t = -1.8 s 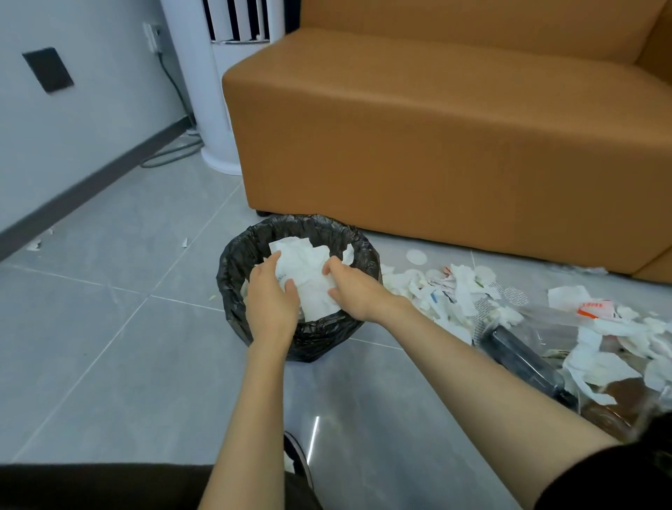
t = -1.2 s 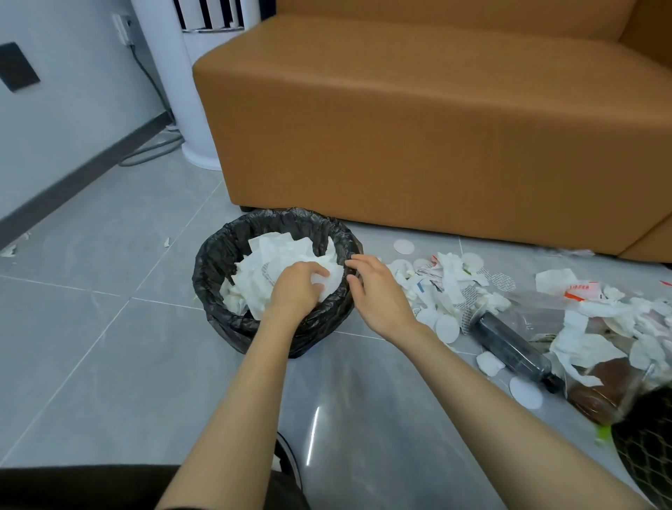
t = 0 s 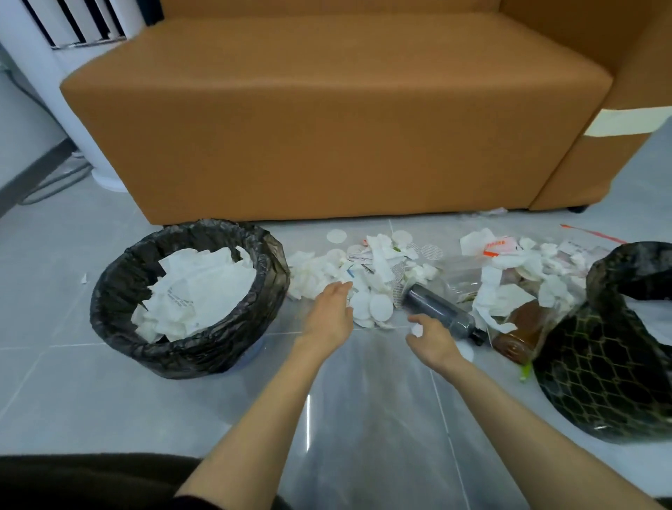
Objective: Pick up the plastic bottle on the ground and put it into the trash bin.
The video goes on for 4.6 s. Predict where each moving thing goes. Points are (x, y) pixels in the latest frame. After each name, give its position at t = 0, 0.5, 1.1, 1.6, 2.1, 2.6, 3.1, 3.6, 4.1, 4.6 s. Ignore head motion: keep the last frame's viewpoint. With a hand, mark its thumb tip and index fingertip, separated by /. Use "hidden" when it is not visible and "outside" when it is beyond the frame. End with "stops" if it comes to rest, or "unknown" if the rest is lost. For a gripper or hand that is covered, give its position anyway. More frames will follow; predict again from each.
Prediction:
white tissue wad: (416, 329) (416, 329) (402, 351) (417, 357) (414, 334) (394, 323) (401, 338) (462, 353) (467, 365) (468, 375)
round white pad: hidden hidden (386, 329) (379, 334) (381, 338) (378, 353) (377, 363) (405, 409) (413, 399) (429, 381)
round white pad: (464, 351) (464, 351) (464, 351) (464, 351) (464, 351) (464, 351) (464, 351) (464, 351) (464, 351) (451, 361)
left hand: (347, 305)/(347, 279) (378, 315)/(375, 287) (382, 326)/(379, 314) (380, 331)/(366, 318) (383, 343)/(371, 323) (370, 352)/(371, 341) (371, 364)/(370, 343) (413, 395)/(402, 358) (414, 402)/(411, 381) (431, 382)/(426, 365)
right hand: (407, 338)/(407, 320) (426, 350)/(433, 326) (405, 341)/(412, 351) (410, 366)/(418, 344) (409, 335)/(421, 314) (393, 335)/(388, 304) (405, 342)/(406, 336) (464, 352)/(465, 352) (466, 364)/(467, 364) (468, 373)/(469, 373)

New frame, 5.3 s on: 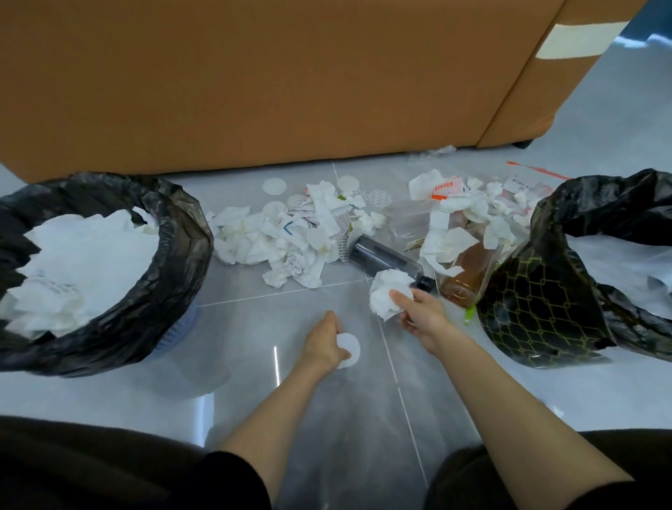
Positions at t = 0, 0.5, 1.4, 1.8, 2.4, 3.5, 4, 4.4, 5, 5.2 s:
white tissue wad: (390, 293) (278, 190) hidden hidden hidden hidden hidden hidden hidden hidden
round white pad: (346, 349) (219, 219) hidden hidden hidden hidden hidden hidden hidden hidden
round white pad: (349, 348) (228, 215) hidden hidden hidden hidden hidden hidden hidden hidden
small tissue scrap: hidden hidden hidden hidden hidden (421, 290) (367, 289) (343, 290) (352, 287) (333, 250)
crumpled printed paper: hidden hidden hidden hidden hidden hidden (295, 260) (292, 267) (279, 290) (262, 245)
bunch of white tissues: hidden hidden hidden hidden hidden (260, 237) (260, 237) (260, 237) (263, 284) (242, 312)
left hand: (348, 353)/(338, 331) (215, 219)/(200, 208) (70, 217)/(45, 181) (309, 244)/(310, 213) (446, 316)/(447, 295) (368, 290)/(367, 273) (308, 290)/(301, 261) (295, 297)/(304, 270) (281, 302)/(284, 287) (269, 252)/(270, 234)
right hand: (390, 292)/(391, 291) (278, 196)/(280, 199) (191, 215)/(186, 204) (367, 260)/(363, 249) (529, 382)/(533, 365) (415, 294)/(420, 280) (363, 293)/(369, 281) (342, 291)/(345, 282) (345, 291)/(353, 277) (325, 253)/(336, 239)

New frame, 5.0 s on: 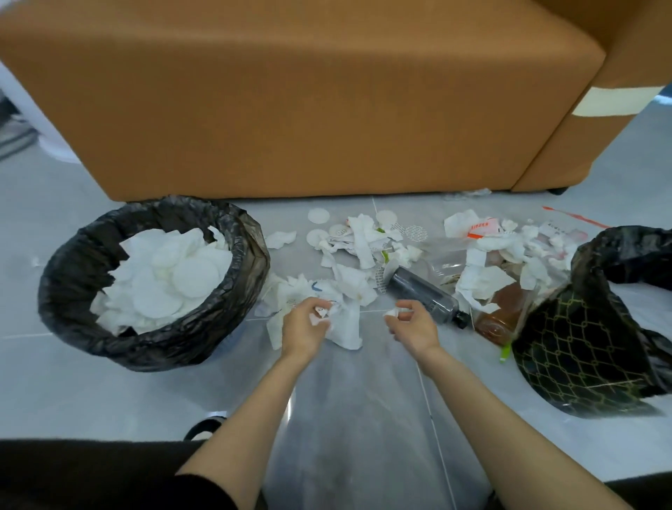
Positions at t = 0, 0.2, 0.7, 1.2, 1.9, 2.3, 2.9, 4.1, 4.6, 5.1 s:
small tissue scrap: (394, 312) (382, 276) (237, 229) hidden hidden hidden hidden hidden hidden hidden
crumpled printed paper: (323, 310) (316, 267) (197, 198) (152, 241) (142, 241) (142, 241) (142, 241) hidden hidden hidden
bunch of white tissues: (315, 302) (307, 323) (307, 323) (307, 323) (307, 323) (307, 323) (319, 336) (119, 225) (143, 271) (161, 273)
left hand: (326, 321)/(329, 307) (325, 273)/(327, 257) (194, 216)/(185, 194) (165, 260)/(155, 233) (303, 284)/(306, 256) (296, 345)/(292, 312) (290, 364)/(295, 359) (112, 247)/(118, 237) (135, 300)/(146, 279) (137, 307)/(156, 283)
right hand: (386, 316)/(393, 304) (373, 279)/(383, 267) (230, 230)/(239, 217) (240, 254)/(233, 239) (342, 308)/(334, 297) (338, 349)/(333, 324) (359, 359)/(357, 351) (166, 203)/(163, 202) (192, 283)/(189, 287) (201, 295)/(182, 292)

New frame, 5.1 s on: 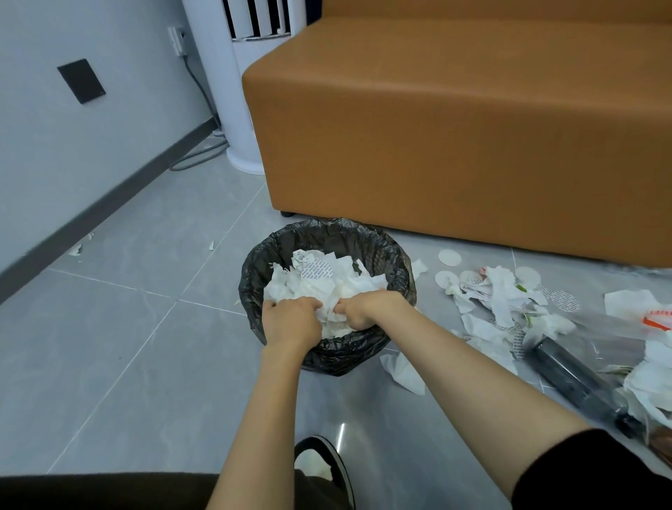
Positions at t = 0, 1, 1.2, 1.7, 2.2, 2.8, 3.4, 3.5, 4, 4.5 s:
bunch of white tissues: (326, 286) (307, 286) (307, 286) (307, 286) (307, 286) (307, 286) (307, 286) (307, 286) hidden hidden
flat white tissue piece: (404, 373) (404, 373) (404, 373) (411, 365) (420, 402) (425, 426) (413, 253) (377, 244) (314, 276) (311, 268)
twisted white tissue piece: hidden hidden (466, 361) (466, 361) (453, 389) (489, 478) (461, 297) (427, 284) (347, 284) hidden
left hand: (306, 311)/(319, 294) (433, 304)/(447, 281) (443, 343)/(455, 321) (418, 389)/(417, 357) (414, 420)/(415, 391) (418, 446)/(418, 437) (417, 277)/(420, 276) (380, 267)/(382, 264) (291, 298)/(302, 283) (385, 280)/(394, 263)
right hand: (356, 315)/(335, 307) (493, 343)/(478, 319) (509, 375)/(494, 351) (482, 397)/(462, 346) (464, 417)/(446, 390) (490, 483)/(488, 460) (479, 300)/(482, 300) (448, 280)/(451, 280) (358, 299)/(356, 262) (442, 305)/(439, 286)

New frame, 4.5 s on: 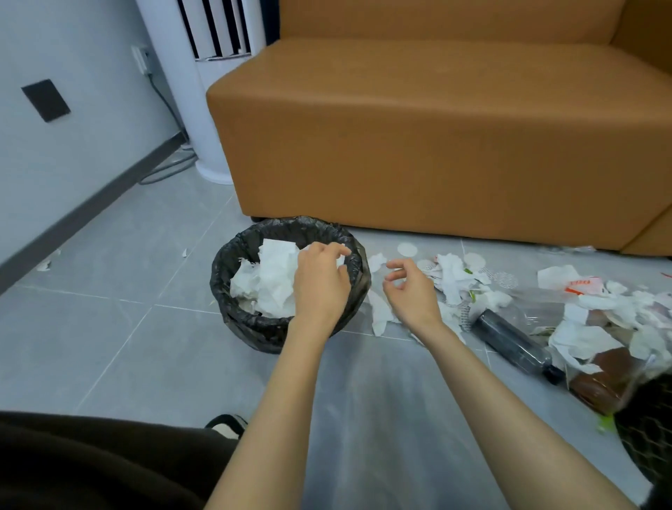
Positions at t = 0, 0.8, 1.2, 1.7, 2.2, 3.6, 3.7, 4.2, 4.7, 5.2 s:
round bin with black liner: (290, 284) (252, 277) (260, 283) stops
pointed white tissue piece: (379, 312) (379, 312) (379, 312) (362, 320) (381, 327) hidden hidden hidden hidden hidden
tissue with patterned pad: (435, 333) (427, 330) (418, 335) (409, 370) (424, 344) (292, 251) stops
left hand: (337, 260)/(345, 246) (342, 287)/(356, 255) (383, 326)/(393, 297) (369, 352)/(377, 327) (379, 342)/(381, 337) (278, 248)/(276, 231) (286, 271)/(280, 256) (289, 280)/(284, 278) (379, 274)/(370, 250) (451, 315)/(444, 296)
right hand: (389, 280)/(386, 265) (433, 338)/(435, 321) (418, 346)/(421, 314) (418, 360)/(419, 346) (421, 345)/(426, 339) (311, 270)/(305, 256) (310, 274)/(306, 261) (327, 295)/(309, 268) (431, 313)/(424, 296) (539, 374)/(539, 353)

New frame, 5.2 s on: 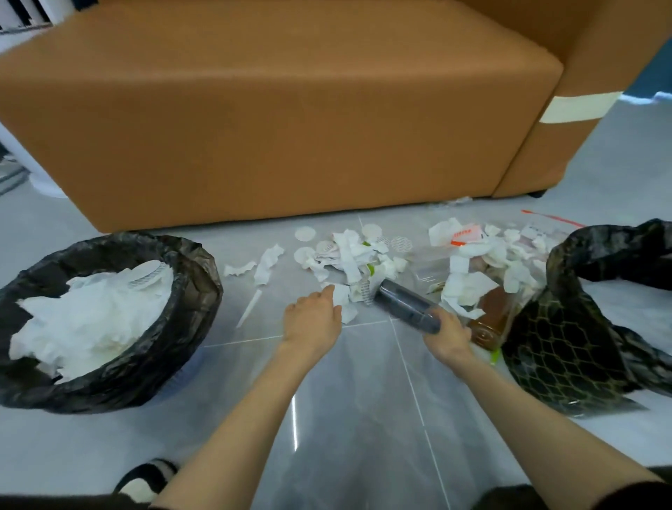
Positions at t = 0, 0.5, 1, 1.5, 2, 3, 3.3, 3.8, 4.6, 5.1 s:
dark plastic bottle: (407, 306) (406, 311) (419, 305) (589, 199) (666, 260) (592, 274) stops
curved white tissue strip: (455, 301) (455, 301) (455, 301) (455, 301) (455, 301) (455, 301) (455, 301) (446, 305) (344, 354) (346, 361)
round patterned pad: hidden hidden hidden hidden hidden hidden hidden hidden (373, 359) (365, 371)
left hand: (336, 303)/(329, 282) (387, 301)/(383, 283) (402, 301)/(408, 269) (570, 223)/(592, 188) (636, 227)/(664, 186) (359, 273)/(371, 259) (343, 304)/(352, 286) (340, 304)/(342, 288) (310, 329)/(318, 313) (355, 389)/(354, 345)
right hand: (432, 334)/(430, 312) (428, 339)/(432, 318) (447, 300)/(448, 290) outside outside (484, 300)/(471, 291) (472, 320)/(477, 297) (436, 328)/(442, 302) (369, 354)/(377, 327) (370, 377)/(372, 357)

